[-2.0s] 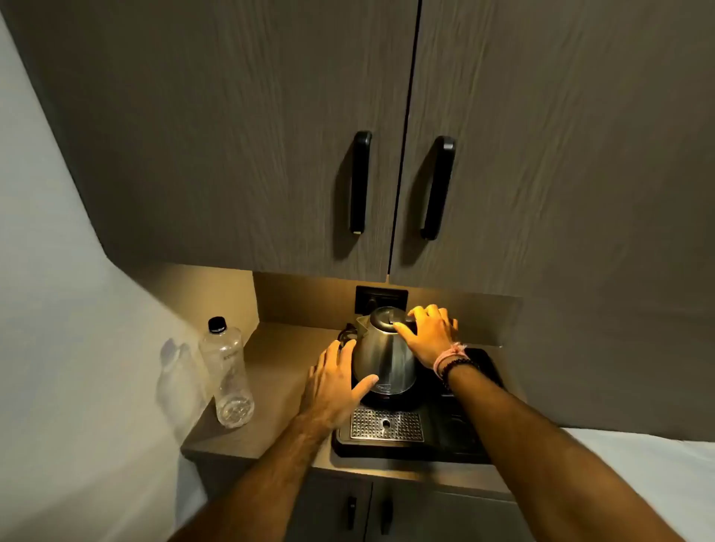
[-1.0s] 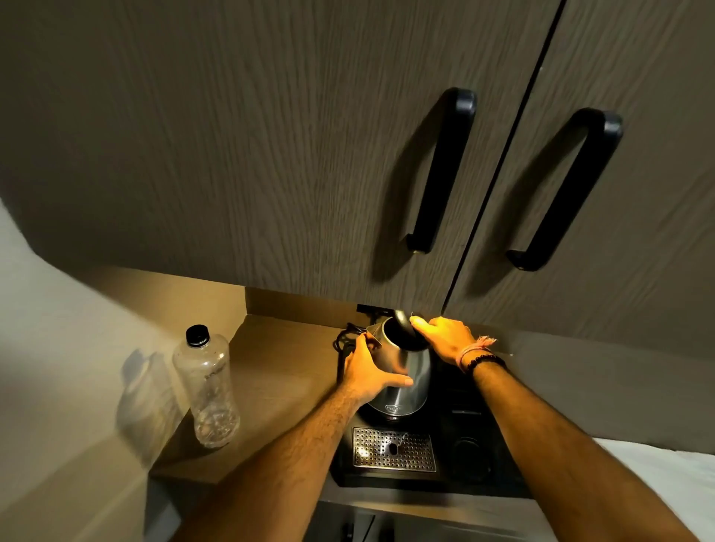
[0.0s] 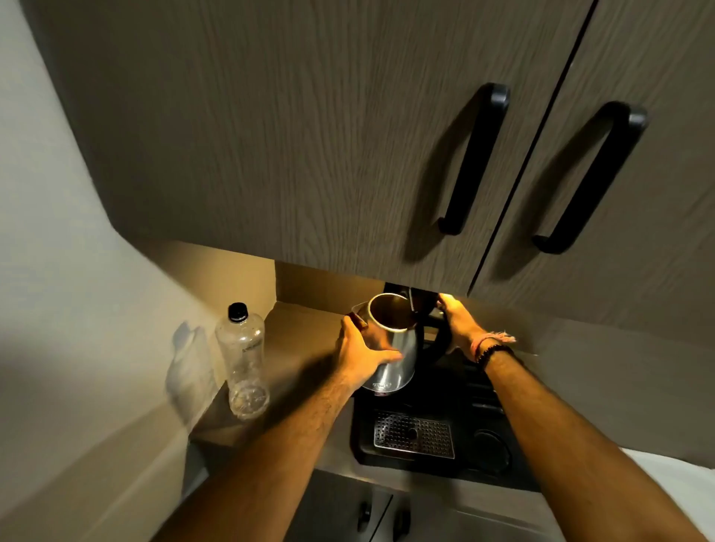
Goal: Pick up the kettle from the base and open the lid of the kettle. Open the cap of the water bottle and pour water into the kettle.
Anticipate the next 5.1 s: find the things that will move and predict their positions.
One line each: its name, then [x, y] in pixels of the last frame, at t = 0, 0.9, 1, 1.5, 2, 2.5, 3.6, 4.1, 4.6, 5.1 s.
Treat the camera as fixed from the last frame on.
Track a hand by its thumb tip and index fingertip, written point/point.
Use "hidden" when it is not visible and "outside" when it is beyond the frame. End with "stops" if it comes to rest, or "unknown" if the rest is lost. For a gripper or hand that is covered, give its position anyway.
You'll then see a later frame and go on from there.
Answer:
stainless steel electric kettle: [391, 345] [317, 373] stops
clear plastic water bottle: [244, 364] [244, 364] [244, 364] [244, 364] [244, 364] [244, 364] [260, 372] [242, 371] [224, 355] [223, 354]
black bottle cap: [238, 311] [238, 311] [238, 311] [238, 310] [232, 303] [277, 431] [275, 438] stops
left hand: [405, 357]/[359, 322] [314, 385]/[288, 363] [284, 349]/[283, 354] [246, 313]/[239, 297] [265, 303]/[238, 297] [302, 444]/[275, 417] [290, 374]/[272, 323] [272, 390]/[258, 340] [257, 384]/[252, 334] [257, 381]/[253, 332]
right hand: [434, 295]/[418, 307] [341, 317]/[336, 328] [343, 315]/[337, 321] [342, 311]/[343, 308] [343, 311]/[347, 313] [343, 311]/[349, 315] [348, 326]/[350, 317] [344, 321]/[358, 303] stops

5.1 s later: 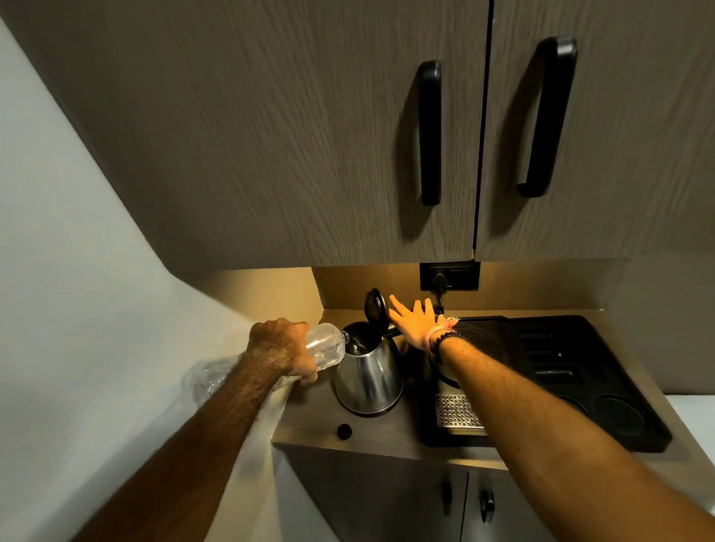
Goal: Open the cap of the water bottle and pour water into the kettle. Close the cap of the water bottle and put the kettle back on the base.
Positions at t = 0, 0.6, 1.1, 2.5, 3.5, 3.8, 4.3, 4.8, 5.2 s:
clear plastic water bottle: [277, 360] [286, 364] [296, 369] stops
black bottle cap: [344, 431] [344, 431] [344, 431] [328, 370] [280, 321] stops
left hand: [312, 380]/[302, 338] [318, 380]/[301, 340] [323, 363]/[280, 344] [337, 368]/[328, 352] [281, 320]/[272, 305] [284, 328]/[270, 308] [375, 350]/[337, 323] [378, 353]/[324, 331] [384, 353]/[318, 339]
right hand: [380, 315]/[395, 296] [380, 316]/[394, 298] [380, 317]/[396, 299] [378, 315]/[392, 302] [376, 312]/[390, 302] [384, 318]/[388, 303] [376, 318]/[393, 311] [389, 341]/[386, 322] [389, 338]/[389, 327]

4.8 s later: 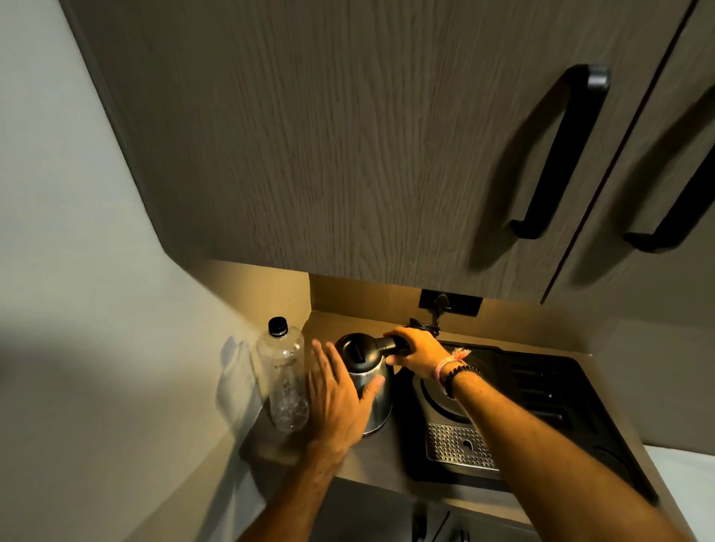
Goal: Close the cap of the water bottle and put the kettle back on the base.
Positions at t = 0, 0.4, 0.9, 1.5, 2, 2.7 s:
stainless steel electric kettle: [365, 384] [360, 377] [416, 355] [484, 363] [484, 364] [483, 370]
left hand: [380, 375]/[324, 342] [384, 374]/[313, 348] [442, 350]/[369, 309] [505, 356]/[437, 307] [499, 366]/[435, 307] [478, 393]/[441, 319]
right hand: [389, 362]/[387, 339] [390, 358]/[390, 345] [449, 338]/[449, 320] [516, 347]/[517, 333] [529, 356]/[538, 324] [516, 368]/[540, 328]

